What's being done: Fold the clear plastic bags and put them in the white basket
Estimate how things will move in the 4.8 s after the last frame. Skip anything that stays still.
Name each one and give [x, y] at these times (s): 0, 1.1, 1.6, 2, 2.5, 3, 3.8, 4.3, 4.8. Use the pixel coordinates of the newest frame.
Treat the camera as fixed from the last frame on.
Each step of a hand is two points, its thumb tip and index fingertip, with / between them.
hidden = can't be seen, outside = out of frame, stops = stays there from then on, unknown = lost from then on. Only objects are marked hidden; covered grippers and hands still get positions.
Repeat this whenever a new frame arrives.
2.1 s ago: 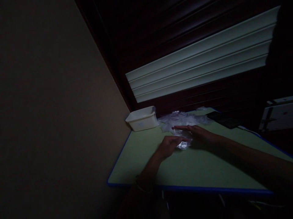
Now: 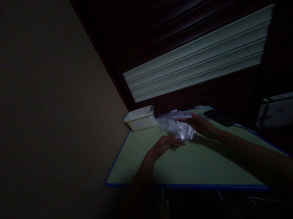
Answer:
clear plastic bag: [185, 131] [180, 136] [179, 136] [179, 135] [183, 152] [182, 146] [178, 133] stops
left hand: [174, 137]/[184, 144] [173, 132]/[178, 132] [172, 131]/[176, 131] [172, 131]/[176, 131] [180, 139]/[184, 146] [174, 132]/[174, 137] [176, 135]/[176, 137] stops
right hand: [190, 113]/[178, 121] [180, 128]/[183, 132] [182, 128]/[177, 127] [183, 122]/[181, 122] [183, 142]/[186, 145] [182, 139]/[187, 139] [181, 131]/[182, 134] [181, 133]/[185, 137] [181, 132]/[185, 135]

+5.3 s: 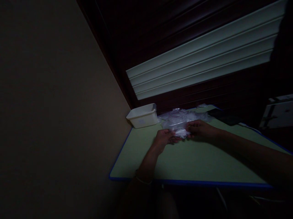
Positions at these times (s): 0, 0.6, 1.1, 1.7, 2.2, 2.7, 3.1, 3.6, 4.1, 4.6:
left hand: [176, 132]/[176, 134] [176, 132]/[175, 134] [176, 132]/[176, 134] [176, 132]/[176, 134] [175, 131]/[175, 133] [175, 131]/[176, 131] [174, 134]/[177, 132] [174, 131]/[178, 134] [177, 131]/[180, 132] [175, 130]/[178, 128]
right hand: [185, 130]/[187, 132] [185, 129]/[187, 132] [185, 129]/[188, 133] [185, 130]/[185, 132] [185, 129]/[187, 132] [187, 129]/[184, 129] [188, 129]/[186, 131] [189, 129]/[186, 133] [191, 119]/[185, 119] [186, 126]/[178, 117]

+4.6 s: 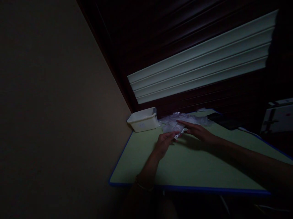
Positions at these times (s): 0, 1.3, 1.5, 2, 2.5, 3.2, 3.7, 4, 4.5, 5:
clear plastic bag: [180, 131] [181, 130] [183, 138] [182, 145] [183, 139] [186, 131] [180, 140] [174, 131] [176, 133] [175, 134]
left hand: [175, 134]/[179, 132] [176, 136]/[181, 133] [173, 133]/[180, 133] [179, 136]/[186, 138] [183, 140]/[192, 143] [181, 138]/[183, 149] [179, 135]/[178, 138] [171, 134]/[172, 136] [173, 137]/[173, 138] [178, 137]/[174, 131]
right hand: [186, 131]/[178, 121] [188, 127]/[179, 120] [188, 128]/[177, 128] [185, 131]/[175, 134] [188, 126]/[179, 130] [192, 119]/[182, 122] [185, 130]/[175, 128] [183, 132]/[177, 126] [181, 132]/[176, 127] [182, 132]/[180, 135]

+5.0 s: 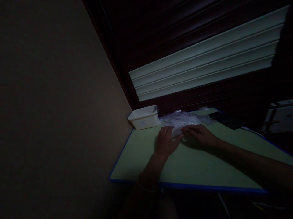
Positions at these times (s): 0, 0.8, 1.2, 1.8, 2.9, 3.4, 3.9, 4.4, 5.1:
clear plastic bag: [177, 132] [181, 139] [182, 140] [182, 143] [186, 132] [185, 140] [182, 137] [183, 139] [183, 139]
left hand: [180, 135]/[175, 129] [181, 132]/[180, 136] [182, 133]/[181, 137] [179, 131]/[187, 137] [182, 134]/[188, 147] [185, 137]/[184, 140] [182, 133]/[181, 138] [183, 133]/[182, 136] [182, 133]/[180, 138]
right hand: [184, 130]/[181, 133] [185, 133]/[177, 127] [186, 134]/[177, 130] [186, 130]/[177, 133] [193, 118]/[183, 121] [188, 128]/[178, 130] [183, 131]/[185, 134] [183, 133]/[185, 134] [182, 134]/[184, 136]

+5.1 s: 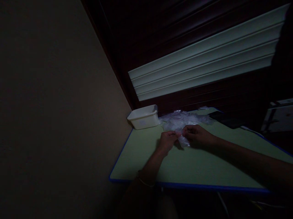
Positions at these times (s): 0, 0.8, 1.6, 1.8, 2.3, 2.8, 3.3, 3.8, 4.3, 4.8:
clear plastic bag: [183, 139] [183, 137] [184, 138] [183, 136] [182, 135] stops
left hand: [181, 133]/[180, 138] [181, 133]/[179, 133] [181, 133]/[181, 133] [183, 134]/[180, 131] [181, 133]/[179, 135] [180, 134]/[179, 132] stops

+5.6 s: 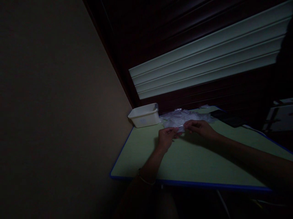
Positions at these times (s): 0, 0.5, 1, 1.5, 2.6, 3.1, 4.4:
left hand: [179, 127]/[179, 129] [180, 128]/[180, 130] [180, 129]/[180, 130] [178, 127]/[177, 128] [180, 130]/[181, 131] [181, 129]/[180, 130] [182, 131]/[183, 136]
right hand: [185, 126]/[187, 131] [184, 126]/[186, 129] [183, 128]/[183, 127] [184, 126]/[186, 128] [183, 127]/[184, 128] [183, 128]/[184, 131] [185, 126]/[181, 122]

